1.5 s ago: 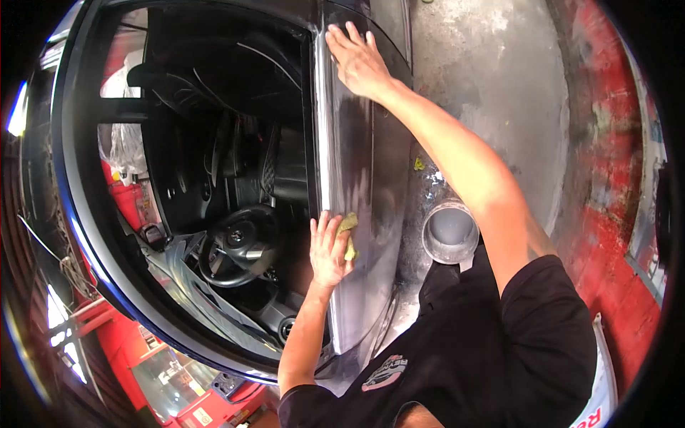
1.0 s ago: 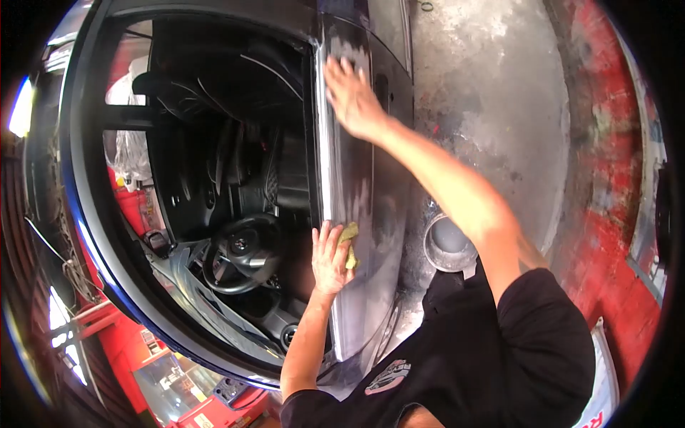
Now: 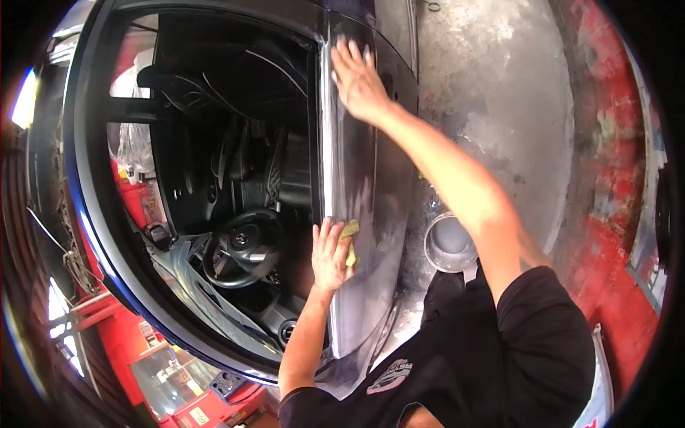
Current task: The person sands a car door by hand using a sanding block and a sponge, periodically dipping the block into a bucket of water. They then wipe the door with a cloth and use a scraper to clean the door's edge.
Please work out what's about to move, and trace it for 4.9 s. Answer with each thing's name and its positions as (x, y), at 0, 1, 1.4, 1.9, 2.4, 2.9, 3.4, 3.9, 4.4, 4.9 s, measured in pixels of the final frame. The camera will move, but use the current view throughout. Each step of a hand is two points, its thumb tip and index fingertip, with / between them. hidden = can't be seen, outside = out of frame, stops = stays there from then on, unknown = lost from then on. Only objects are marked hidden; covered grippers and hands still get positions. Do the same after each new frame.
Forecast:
yellow sponge cloth: (350, 240) (349, 239) (349, 241) (347, 241) (347, 236) (361, 151) (369, 68) (361, 256) (358, 260) (370, 267)
gray sandpaper sanding block: hidden hidden hidden hidden hidden hidden hidden (441, 185) (399, 228) (385, 242)
left hand: (353, 256)/(349, 236) (353, 256)/(348, 237) (352, 257)/(348, 237) (352, 257)/(347, 239) (348, 256)/(345, 234) (360, 155)/(356, 128) (364, 83)/(373, 53) (357, 268)/(362, 252) (362, 265)/(360, 255) (373, 258)/(367, 246)
right hand: (334, 74)/(335, 49) (351, 149)/(338, 117) (349, 177)/(341, 151) (352, 187)/(341, 160) (343, 155)/(336, 127) (509, 219)/(510, 206) (556, 276)/(556, 273) (450, 179)/(438, 169) (411, 221)/(403, 211) (392, 242)/(386, 228)

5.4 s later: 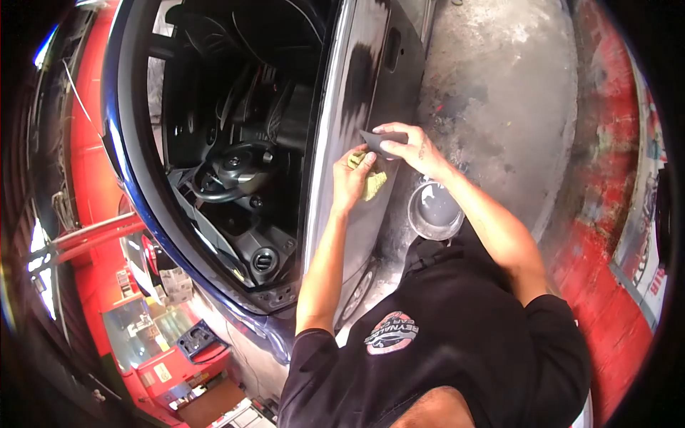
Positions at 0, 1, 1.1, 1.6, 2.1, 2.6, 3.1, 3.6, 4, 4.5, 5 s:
yellow sponge cloth: (369, 178) (344, 207) (345, 208) (317, 170) (334, 200) (332, 196) (331, 194) stops
gray sandpaper sanding block: (383, 143) (369, 188) (370, 191) (341, 118) (355, 125) (369, 132) (370, 103) (372, 116) (371, 114) (375, 70) (380, 51)
left hand: (374, 155)/(369, 148) (352, 184)/(352, 188) (353, 187)/(353, 189) (320, 169)/(318, 159) (332, 207)/(338, 191) (331, 204)/(334, 187) stops
right hand: (384, 141)/(376, 132) (362, 179)/(360, 161) (363, 183)/(362, 170) (348, 127)/(341, 111) (341, 140)/(335, 121) (340, 140)/(333, 121) (341, 114)/(339, 92) (342, 122)/(338, 100) (345, 118)/(340, 96) (350, 76)/(345, 54) (355, 55)/(350, 33)

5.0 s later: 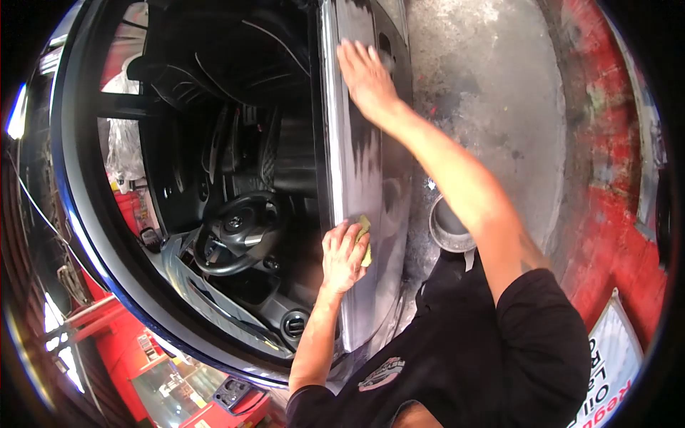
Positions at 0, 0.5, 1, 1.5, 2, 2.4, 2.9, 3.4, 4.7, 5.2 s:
yellow sponge cloth: (365, 241) (368, 201) stops
gray sandpaper sanding block: (382, 62) (385, 75) (381, 36) (379, 38) (377, 41) (380, 43) (380, 40) (380, 37) hidden (387, 70)
left hand: (364, 259)/(367, 234) (362, 218)/(369, 189) stops
right hand: (354, 73)/(342, 47) (355, 85)/(344, 60) (352, 50)/(339, 27) (345, 26)/(336, 5) (355, 57)/(338, 31) (350, 56)/(338, 34) (348, 25)/(337, 3) (349, 44)/(339, 21) (350, 116)/(342, 91) (351, 84)/(343, 59)

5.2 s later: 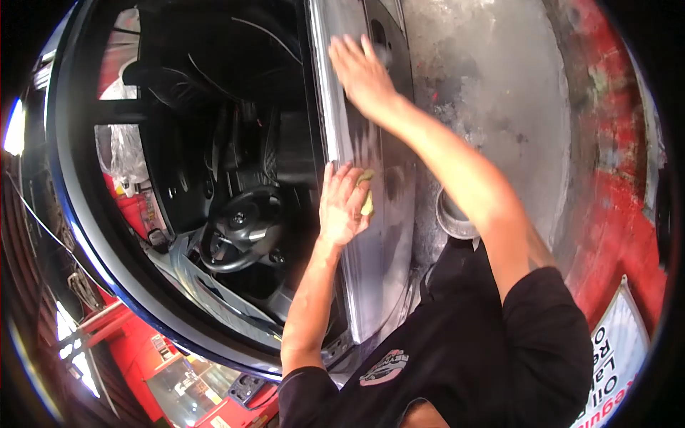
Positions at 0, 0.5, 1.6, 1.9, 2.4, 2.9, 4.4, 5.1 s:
yellow sponge cloth: (367, 194) (366, 200) (367, 194) (368, 194) (367, 193) (367, 192) (352, 38) (384, 177)
gray sandpaper sanding block: (380, 56) (382, 73) (376, 37) (379, 65) (374, 34) (379, 52) hidden (538, 151)
left hand: (367, 208)/(370, 180) (367, 213)/(367, 191) (367, 210)/(367, 187) (368, 207)/(366, 183) (368, 208)/(366, 183) (370, 205)/(366, 181) (348, 46)/(350, 11) (378, 194)/(383, 172)
right hand: (344, 73)/(334, 48) (345, 91)/(333, 66) (338, 52)/(330, 30) (345, 88)/(333, 64) (337, 54)/(330, 33) (348, 72)/(334, 47) (539, 164)/(529, 147) (533, 138)/(535, 135)

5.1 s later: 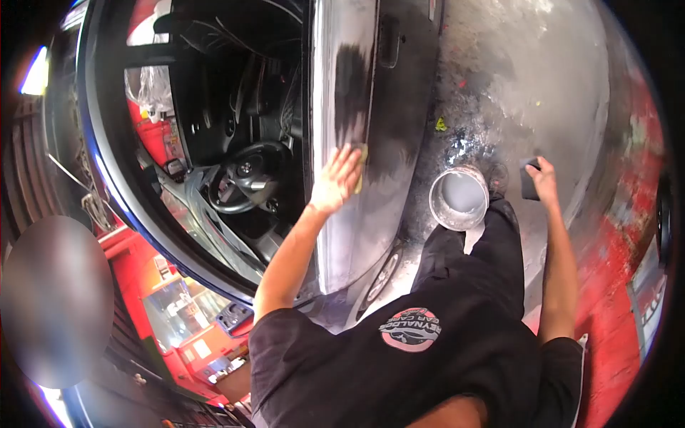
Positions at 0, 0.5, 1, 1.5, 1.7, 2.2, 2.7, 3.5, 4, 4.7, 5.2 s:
yellow sponge cloth: (360, 167) (367, 238) (384, 259) (370, 274) (371, 268) (386, 242) (333, 186) (328, 173) (327, 173) (328, 175) (332, 177)
gray sandpaper sanding block: (530, 180) (535, 208) (415, 228) (370, 262) (373, 259) (404, 221) (366, 109) (339, 119) (339, 93) (340, 82) (338, 78)
left hand: (352, 180)/(359, 163) (365, 246)/(367, 236) (381, 251)/(380, 243) (365, 264)/(369, 260) (366, 258)/(368, 255) (382, 233)/(385, 229) (340, 194)/(333, 181) (331, 189)/(327, 170) (334, 188)/(327, 169) (334, 187)/(330, 170) (335, 185)/(333, 173)
right hand: (529, 165)/(533, 163) (537, 193)/(539, 193) (416, 231)/(416, 218) (362, 256)/(362, 250) (363, 253)/(364, 247) (390, 212)/(391, 201) (349, 91)/(352, 87) (327, 102)/(337, 99) (327, 80)/(336, 79) (328, 69)/(337, 69) (328, 63)/(339, 63)

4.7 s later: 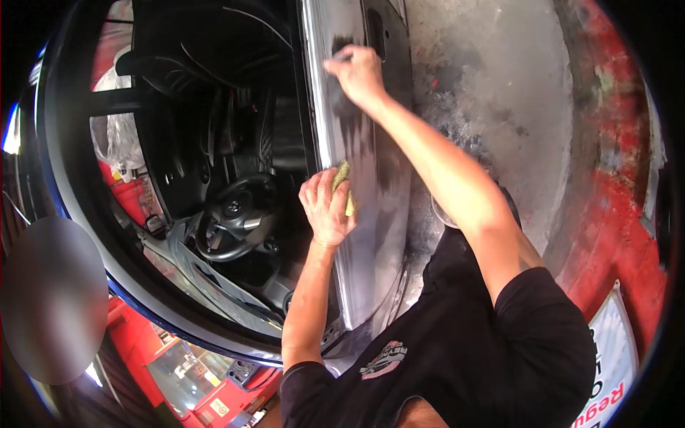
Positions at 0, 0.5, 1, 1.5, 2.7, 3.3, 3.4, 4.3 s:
gray sandpaper sanding block: (341, 77) (339, 72) (345, 85) (338, 43) (337, 24) (331, 13) stops
right hand: (326, 63)/(334, 64) (326, 56)/(336, 57) (327, 69)/(337, 68) (322, 26)/(333, 30) (320, 12)/(334, 12) (319, 4)/(330, 6) outside outside

